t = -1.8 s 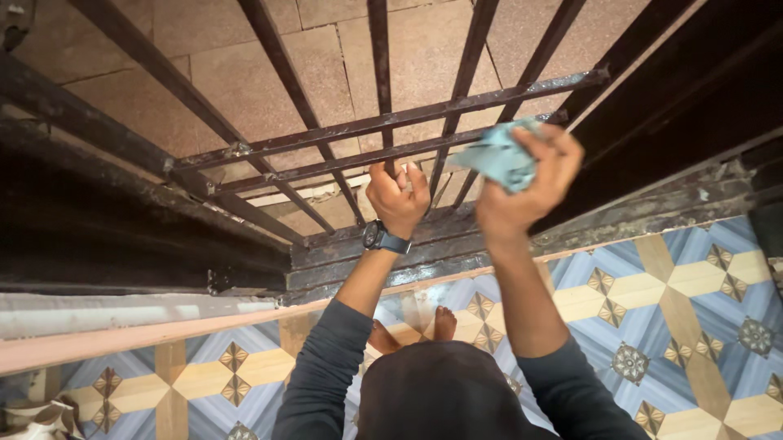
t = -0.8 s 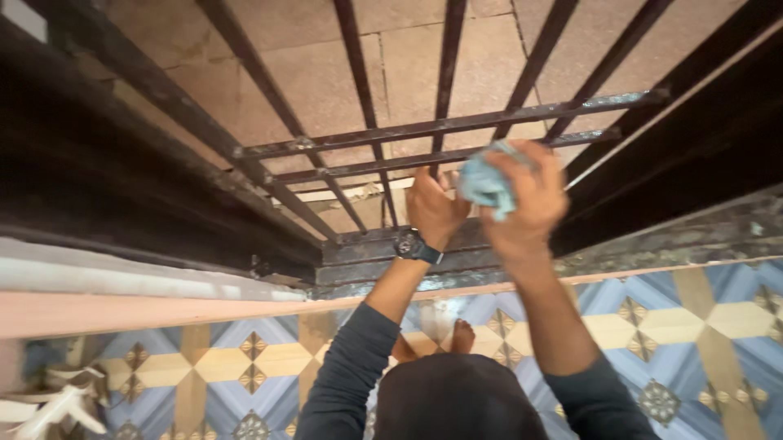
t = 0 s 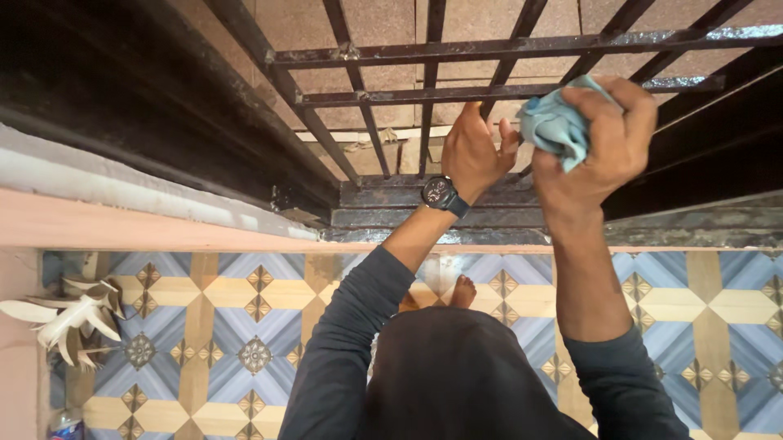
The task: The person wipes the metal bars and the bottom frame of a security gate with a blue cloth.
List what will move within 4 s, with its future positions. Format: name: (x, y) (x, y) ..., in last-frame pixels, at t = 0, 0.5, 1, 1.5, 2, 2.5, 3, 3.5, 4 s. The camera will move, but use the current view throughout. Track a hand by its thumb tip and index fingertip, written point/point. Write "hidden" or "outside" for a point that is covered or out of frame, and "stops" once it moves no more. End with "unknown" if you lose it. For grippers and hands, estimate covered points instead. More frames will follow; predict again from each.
light blue cloth: (559, 123) (463, 140) (384, 153) (311, 163) (288, 133) (412, 128) (665, 105) (630, 105) (661, 69)
left hand: (505, 123)/(487, 101) (499, 135)/(488, 109) (504, 131)/(487, 129) (501, 134)/(478, 111) (504, 134)/(477, 117) (499, 125)/(486, 100) (487, 133)/(471, 123) stops
right hand: (544, 116)/(568, 91) (448, 134)/(463, 111) (375, 150)/(384, 119) (322, 154)/(310, 127) (289, 120)/(290, 74) (411, 117)/(412, 80) (645, 77)/(671, 56) (624, 103)/(705, 57) (647, 62)/(690, 25)

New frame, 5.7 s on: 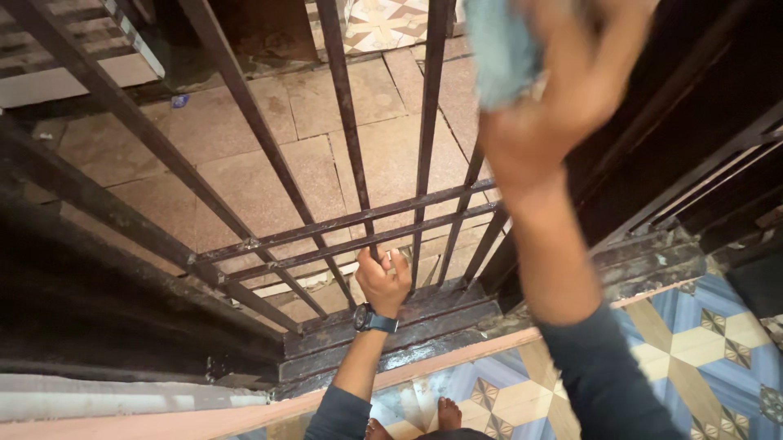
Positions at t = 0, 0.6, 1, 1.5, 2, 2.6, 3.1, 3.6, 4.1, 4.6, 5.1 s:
light blue cloth: hidden (465, 15) (417, 203) (427, 135) (343, 158) (340, 223) (340, 207) (227, 178) (367, 244) (397, 224) (418, 231)
left hand: (394, 250)/(382, 250) (395, 252)/(380, 247) (395, 251)/(377, 243) (398, 251)/(382, 242) (404, 254)/(382, 244) (408, 251)/(378, 240) (404, 251)/(386, 239) (408, 251)/(386, 236) (406, 253)/(393, 239) (391, 252)/(376, 239) outside

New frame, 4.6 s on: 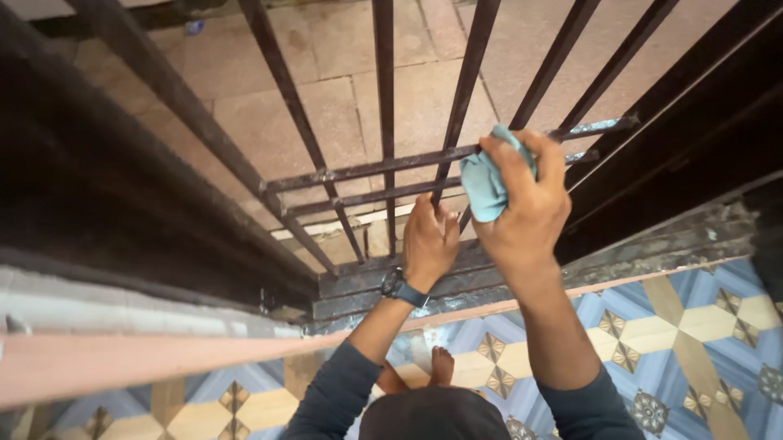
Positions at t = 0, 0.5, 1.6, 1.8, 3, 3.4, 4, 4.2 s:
light blue cloth: (493, 176) (515, 185) (511, 189) (442, 213) (418, 200) (435, 186) (412, 196) (385, 199)
left hand: (452, 212)/(437, 198) (596, 437)/(575, 423) (435, 201)/(441, 202) (445, 206)/(440, 199) (417, 215)/(393, 203) (431, 207)/(425, 183) (396, 212)/(392, 190) (382, 219)/(374, 199)
right hand: (478, 167)/(490, 142) (498, 166)/(510, 155) (495, 189)/(516, 171) (450, 220)/(454, 194) (506, 180)/(515, 144) (482, 150)/(497, 118) (495, 145)/(493, 130) (498, 148)/(495, 135)

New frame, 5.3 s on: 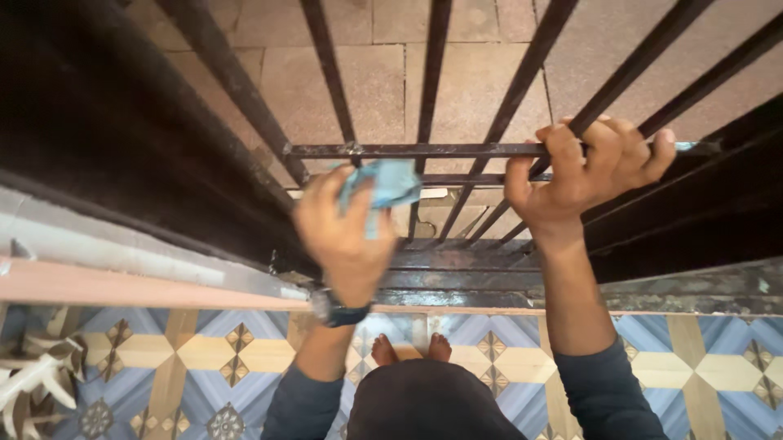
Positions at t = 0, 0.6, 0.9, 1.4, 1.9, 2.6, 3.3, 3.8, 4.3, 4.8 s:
light blue cloth: (384, 188) (392, 182) (413, 183) (489, 194) (471, 189) (436, 194) (427, 199) (423, 192) (395, 200) (374, 198)
left hand: (380, 205)/(368, 177) (397, 197)/(395, 175) (424, 205)/(425, 176) (498, 223)/(489, 187) (483, 216)/(470, 177) (450, 219)/(443, 179) (439, 221)/(419, 180) (434, 221)/(419, 178) (415, 218)/(393, 180) (393, 209)/(372, 178)
right hand: (540, 150)/(542, 144) (541, 149)/(547, 141) (540, 150)/(545, 137) (538, 146)/(547, 138) (536, 153)/(573, 126) (627, 156)/(652, 143) (651, 153)/(662, 150) (674, 151)/(668, 144) (668, 153)/(670, 147) (664, 150)/(666, 145)

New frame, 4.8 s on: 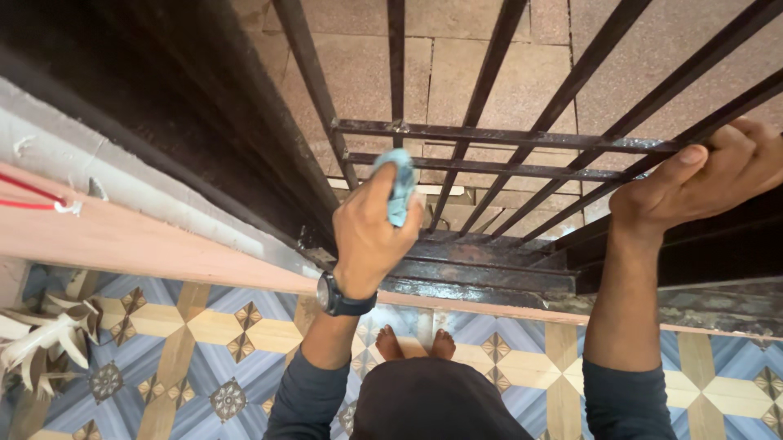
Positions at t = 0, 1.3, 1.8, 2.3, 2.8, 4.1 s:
light blue cloth: (396, 181) (469, 222) (434, 217) (479, 232) (523, 232) (532, 246)
left hand: (414, 193)/(396, 161) (464, 216)/(446, 170) (420, 214)/(423, 170) (458, 229)/(448, 181) (505, 223)/(500, 178) (526, 243)/(526, 198)
right hand: (697, 150)/(697, 147) (691, 150)/(696, 144) (687, 153)/(695, 140) (689, 150)/(694, 138) (687, 153)/(683, 134) (685, 164)/(692, 140)

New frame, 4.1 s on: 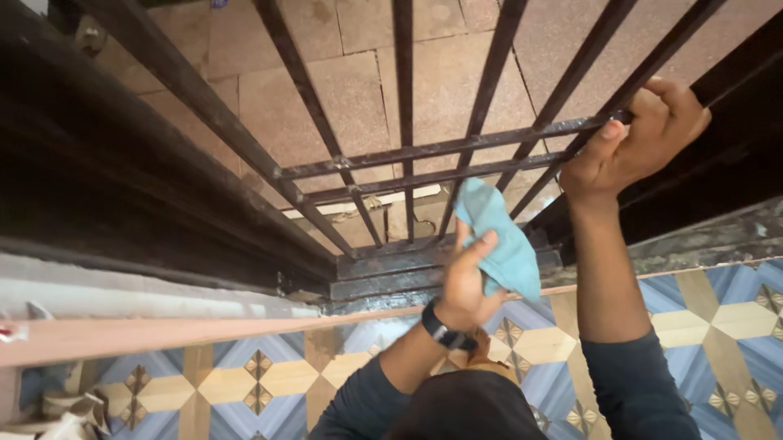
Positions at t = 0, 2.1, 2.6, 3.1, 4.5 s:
light blue cloth: (499, 237) (601, 204) (573, 223) (598, 141) (552, 163)
left hand: (492, 237)/(483, 191) (595, 192)/(597, 157) (575, 213)/(571, 173) (619, 185)/(603, 141) (560, 199)/(550, 170)
right hand: (612, 128)/(616, 100) (583, 185)/(571, 160) (583, 171)/(549, 171) (588, 170)/(561, 145) (591, 178)/(558, 161)

